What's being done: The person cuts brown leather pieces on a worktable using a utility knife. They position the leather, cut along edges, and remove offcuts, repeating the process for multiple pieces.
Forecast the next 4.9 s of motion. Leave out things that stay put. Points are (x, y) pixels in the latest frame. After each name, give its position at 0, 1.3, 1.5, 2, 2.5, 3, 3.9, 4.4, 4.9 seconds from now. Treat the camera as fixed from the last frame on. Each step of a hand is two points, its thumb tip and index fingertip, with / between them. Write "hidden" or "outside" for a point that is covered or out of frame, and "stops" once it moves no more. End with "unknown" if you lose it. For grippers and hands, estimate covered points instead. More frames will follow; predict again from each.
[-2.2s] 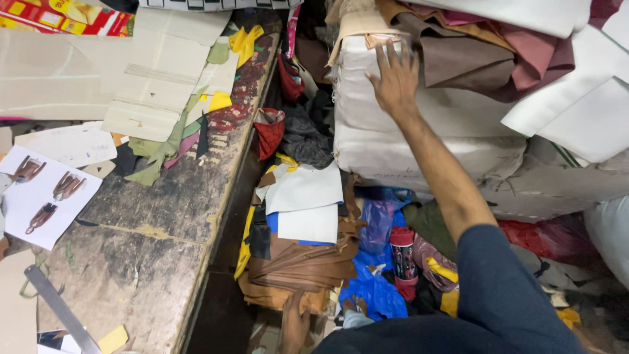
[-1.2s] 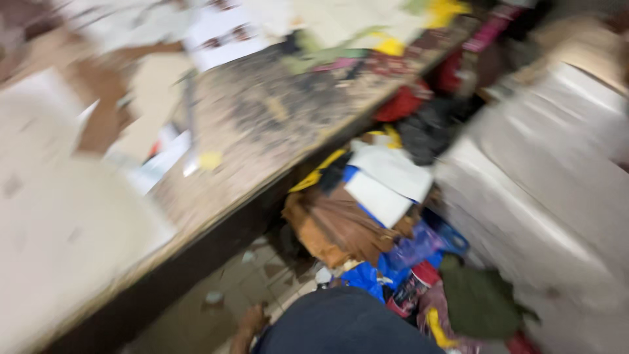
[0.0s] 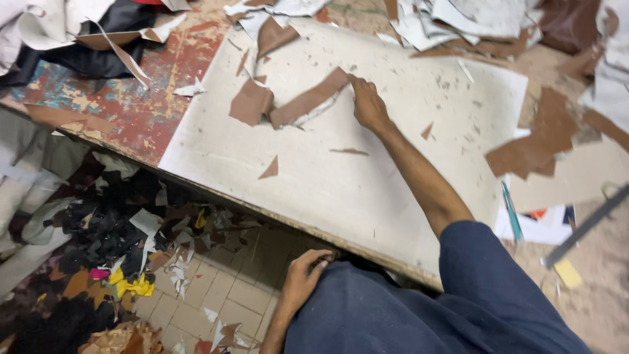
teal utility knife: (511, 210) (530, 192) (538, 199) (455, 203) (443, 244) (371, 169) (422, 185) (408, 199) (502, 181)
long brown leather strip: (310, 98) (398, 189) (394, 191) (370, 189) (365, 184) (403, 192) (387, 198) (376, 195) (540, 160)
flared brown leather piece with white backing: (275, 35) (275, 35) (275, 35) (275, 35) (275, 35) (275, 35) (275, 35) (296, 56) (322, 106)
left hand: (324, 261)/(327, 251) (358, 165)/(348, 160) (355, 160)/(353, 148) (451, 197)/(452, 189) (439, 196)/(444, 191) (364, 162)/(363, 156) (370, 176)/(365, 160) (363, 180)/(359, 177) (443, 247)/(451, 227)
right hand: (359, 98)/(350, 76) (532, 203)/(544, 191) (548, 206)/(550, 205) (450, 210)/(451, 218) (439, 256)/(444, 258) (366, 179)/(368, 182) (414, 193)/(421, 189) (412, 201)/(415, 195) (497, 182)/(502, 174)

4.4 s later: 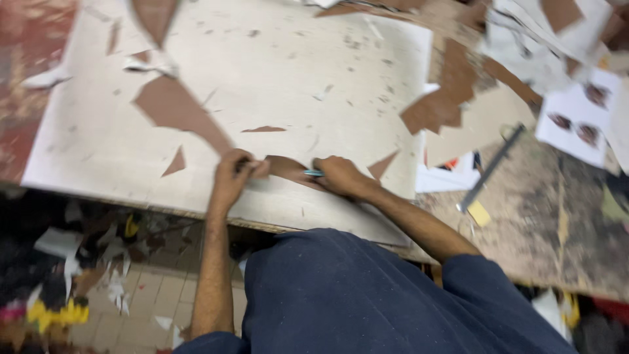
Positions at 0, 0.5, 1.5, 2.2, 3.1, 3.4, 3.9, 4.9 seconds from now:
teal utility knife: (313, 173) (402, 142) (252, 147) (240, 169) (353, 181) (332, 134) (343, 174) (470, 154)
long brown leather strip: (290, 169) (446, 108) (432, 111) stops
flared brown leather piece with white backing: (155, 18) (209, 77) (209, 77) (209, 77) (209, 77) (209, 77) (209, 77) (218, 78)
pointed brown leather end offcut: (383, 192) (383, 192) (383, 192) (383, 192) (383, 192) (383, 192) (383, 192) (369, 191)
left hand: (257, 163)/(254, 160) (341, 223)/(348, 201) (222, 133)/(201, 112) (199, 156)/(208, 131) (219, 149)/(210, 136) (226, 155)/(218, 154) (304, 159)/(307, 148) (246, 119)/(228, 107)
right hand: (316, 175)/(320, 167) (395, 143)/(401, 133) (232, 136)/(227, 127) (218, 158)/(215, 150) (318, 193)/(307, 188) (319, 173)/(311, 171) (326, 182)/(325, 153) (378, 185)/(381, 166)

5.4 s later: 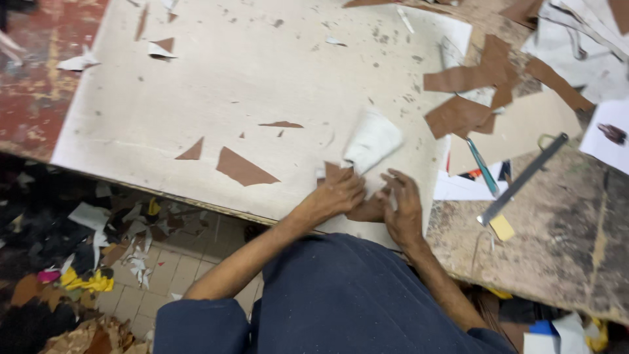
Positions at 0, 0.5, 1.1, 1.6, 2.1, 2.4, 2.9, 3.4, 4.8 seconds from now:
teal utility knife: (483, 167) (483, 167) (483, 167) (464, 152) (332, 180) (262, 174) (280, 197) (268, 151) (313, 124)
flared brown leather piece with white backing: (371, 141) (395, 174) (313, 168) (294, 151) (294, 162) (289, 154) (295, 159) (282, 172) (269, 155)
pointed brown leather end offcut: (368, 210) (378, 215) (355, 216) stops
left hand: (346, 187)/(358, 183) (328, 195)/(320, 176) (277, 130)/(269, 128) (316, 192)/(299, 159) (275, 180)/(265, 131) (272, 179)/(265, 133) (271, 172)/(274, 140) (272, 144)/(262, 125) (270, 170)/(239, 123)
right hand: (380, 196)/(383, 182) (433, 187)/(450, 176) (353, 202)/(356, 198) (473, 163)/(474, 158) (346, 186)/(337, 168) (274, 175)/(269, 162) (295, 200)/(292, 191) (285, 154)/(283, 141) (339, 130)/(329, 127)

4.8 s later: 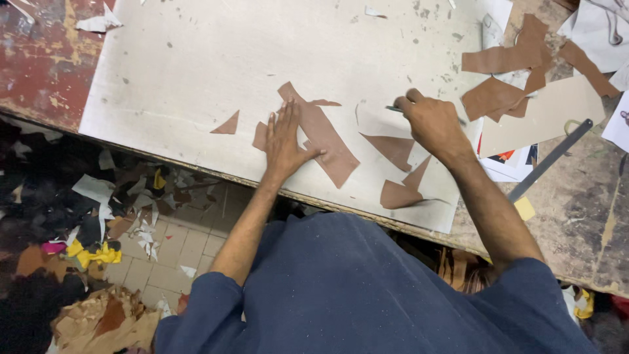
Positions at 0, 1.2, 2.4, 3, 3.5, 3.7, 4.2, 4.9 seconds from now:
teal utility knife: (395, 108) (392, 153) (484, 169) (441, 239) (453, 331) (465, 288) (324, 176) (87, 18)
flared brown leather piece with white backing: (322, 140) (335, 143) hidden hidden hidden hidden hidden hidden
pointed brown leather end offcut: (399, 196) (399, 196) (427, 210) (414, 240) hidden hidden hidden hidden
wedge-shaped brown leather offcut: (261, 137) (261, 137) (261, 137) (410, 291) hidden hidden hidden hidden
small crumpled white leather scrap: (99, 21) (99, 21) (99, 21) (99, 21) (99, 21) (99, 21) (99, 21) (90, 40)
left hand: (323, 155)/(294, 106) (316, 110)/(309, 99) (238, 122)/(201, 89) (389, 308)/(389, 293) (344, 123)/(329, 82) (383, 306)/(393, 284) (288, 223)/(298, 211) (131, 63)/(92, 35)
right hand: (406, 115)/(393, 112) (365, 187)/(356, 181) (459, 170)/(482, 164) (439, 252)/(443, 247) (444, 330)/(454, 326) (453, 283)/(462, 279) (329, 179)/(326, 167) (123, 30)/(114, 15)

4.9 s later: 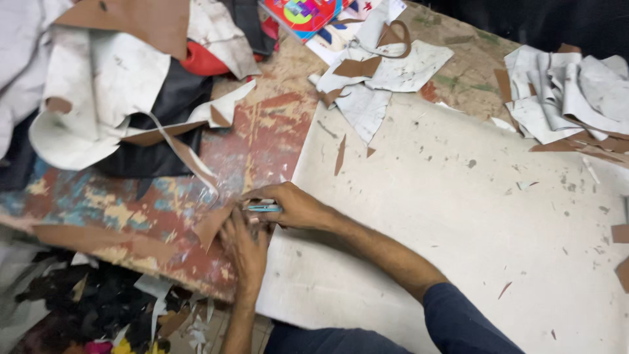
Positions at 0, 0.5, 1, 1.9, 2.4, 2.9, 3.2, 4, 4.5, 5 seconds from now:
teal utility knife: (262, 208) (409, 72) (425, 335) outside outside (450, 291) (447, 294) outside (438, 314) (429, 312)
small crumpled white leather scrap: (241, 206) (205, 151) (177, 153) stops
oval brown leather piece with white backing: (413, 67) (414, 43) outside (464, 332) (467, 332) (475, 334) (470, 330) (461, 329) (479, 331) (471, 330)
left hand: (269, 223)/(241, 200) (214, 158)/(204, 144) (350, 316)/(351, 310) outside/(485, 327) (393, 283)/(409, 254) (394, 267)/(411, 245) (398, 264)/(407, 249) (393, 264)/(404, 247) (382, 285)/(402, 264) (381, 285)/(399, 270)
right hand: (272, 197)/(265, 183) (417, 76)/(408, 68) outside/(420, 332) outside outside (406, 267)/(412, 260) (401, 276)/(408, 262) outside (401, 288)/(401, 279) (389, 292)/(387, 282)

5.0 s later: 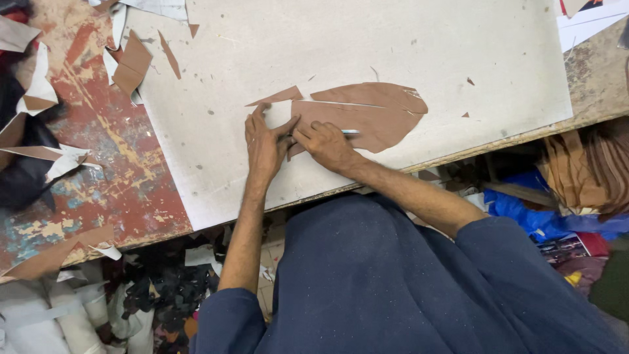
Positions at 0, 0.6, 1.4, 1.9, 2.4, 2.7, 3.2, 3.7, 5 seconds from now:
teal utility knife: (349, 133) (519, 156) (480, 130) (453, 112) (601, 76) (628, 54) outside (621, 77) (512, 19)
oval brown leather piece with white backing: (359, 120) (386, 133) (343, 109) (375, 103) outside outside outside outside outside
curved brown leather offcut: (369, 94) (369, 94) (369, 94) (369, 94) (369, 94) (369, 94) (369, 94) (369, 94) (296, 171)
left hand: (294, 142)/(297, 118) (306, 147)/(309, 122) (401, 93)/(392, 89) (396, 120)/(393, 110) (501, 15)/(496, 20) outside outside outside (323, 191)/(325, 182)
right hand: (307, 143)/(299, 136) (453, 153)/(446, 144) (399, 134)/(403, 128) (434, 131)/(438, 117) (515, 100)/(508, 91) (546, 70)/(518, 93) (600, 4)/outside (540, 96)/(529, 109) (365, 190)/(339, 178)

